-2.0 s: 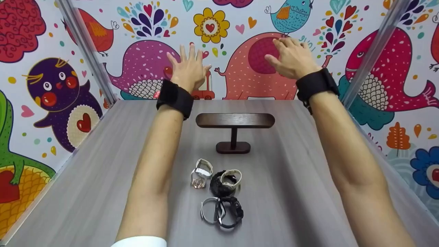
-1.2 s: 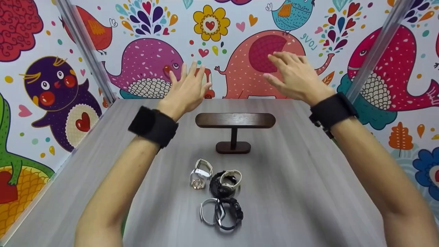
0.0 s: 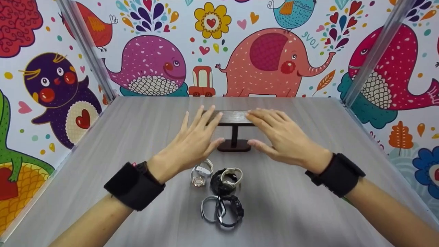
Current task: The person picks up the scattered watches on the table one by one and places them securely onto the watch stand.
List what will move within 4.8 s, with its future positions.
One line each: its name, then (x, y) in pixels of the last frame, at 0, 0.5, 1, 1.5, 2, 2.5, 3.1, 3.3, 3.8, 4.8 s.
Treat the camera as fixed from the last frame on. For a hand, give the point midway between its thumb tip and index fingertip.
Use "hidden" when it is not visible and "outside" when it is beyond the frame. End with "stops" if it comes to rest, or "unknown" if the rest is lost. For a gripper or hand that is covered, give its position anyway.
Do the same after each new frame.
black digital watch: (231, 211) (231, 211) (231, 211) (231, 211) (235, 209) (236, 210) (244, 179) (245, 171) (257, 166) (255, 167)
left hand: (222, 129) (227, 158) (231, 177) (229, 200) (229, 213) (232, 212) (238, 180) (241, 172) (251, 169) (250, 170)
right hand: (247, 131) (239, 162) (235, 187) (237, 208) (235, 210) (235, 210) (246, 181) (248, 174) (256, 169) (254, 170)

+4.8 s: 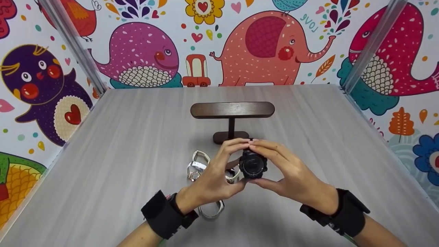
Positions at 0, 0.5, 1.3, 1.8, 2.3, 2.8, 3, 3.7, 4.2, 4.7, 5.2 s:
black digital watch: (252, 164) (254, 153) (278, 124) (281, 108) (273, 104) (268, 107) (267, 108) (267, 108) (255, 108) (243, 108) (239, 108)
left hand: (247, 166) (242, 157) (205, 125) (205, 116) stops
right hand: (251, 167) (252, 156) (277, 129) (278, 112) (272, 108) (266, 111) (265, 111) (264, 111) (252, 111) (241, 112) (237, 111)

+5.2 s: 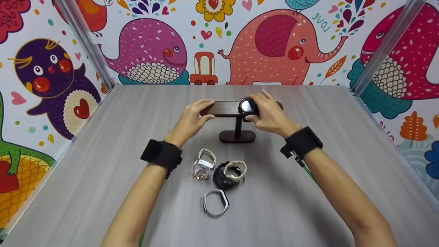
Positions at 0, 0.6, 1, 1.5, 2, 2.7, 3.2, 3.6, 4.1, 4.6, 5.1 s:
small cream watch: (235, 170) (235, 170) (235, 170) (235, 170) (235, 170) (235, 170) (234, 173) (234, 172) (235, 159) (237, 134) (243, 128)
left hand: (214, 112) (215, 111) (213, 112) (213, 115) (223, 142) (230, 181) (229, 183) (229, 183) (230, 165) (235, 141) (243, 132)
right hand: (245, 110) (246, 111) (245, 111) (243, 110) (233, 141) (232, 177) (235, 177) (240, 179) (239, 169) (242, 146) (244, 144)

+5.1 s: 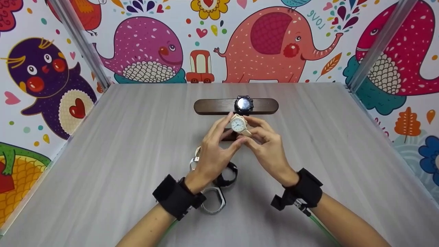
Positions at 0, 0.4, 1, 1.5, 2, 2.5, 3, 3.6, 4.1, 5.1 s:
small cream watch: (238, 125) (245, 130) (243, 137) (243, 141) (242, 138) (244, 140) (263, 132) (285, 107) (276, 103) (274, 105)
left hand: (238, 129) (247, 131) (244, 139) (243, 144) (243, 142) (246, 142) (224, 133) (207, 114) (210, 108) (209, 108)
right hand: (240, 141) (236, 146) (245, 145) (243, 145) (242, 143) (245, 142) (263, 136) (284, 112) (277, 107) (268, 109)

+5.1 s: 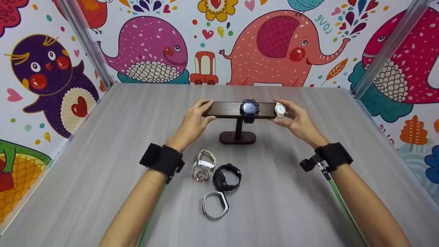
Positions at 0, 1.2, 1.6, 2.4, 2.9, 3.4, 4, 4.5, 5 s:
small cream watch: (280, 110) (271, 109) (265, 109) stops
right hand: (273, 114) (264, 114) (260, 114) (257, 114) (258, 114) (258, 120) (245, 161) (228, 180) (220, 183)

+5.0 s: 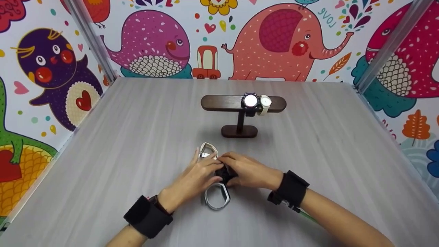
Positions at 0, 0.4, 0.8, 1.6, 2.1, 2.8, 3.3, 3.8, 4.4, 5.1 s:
black sports watch: (226, 172) (228, 172) (231, 157) (239, 142) (238, 141) (200, 113) (199, 102) (204, 102) (212, 102) (225, 102)
left hand: (221, 175) (225, 175) (226, 165) (236, 143) (236, 142) (200, 117) (199, 107) (206, 108) (214, 108) (226, 109)
right hand: (222, 175) (223, 174) (227, 159) (236, 145) (236, 143) (258, 113) (274, 109) stops

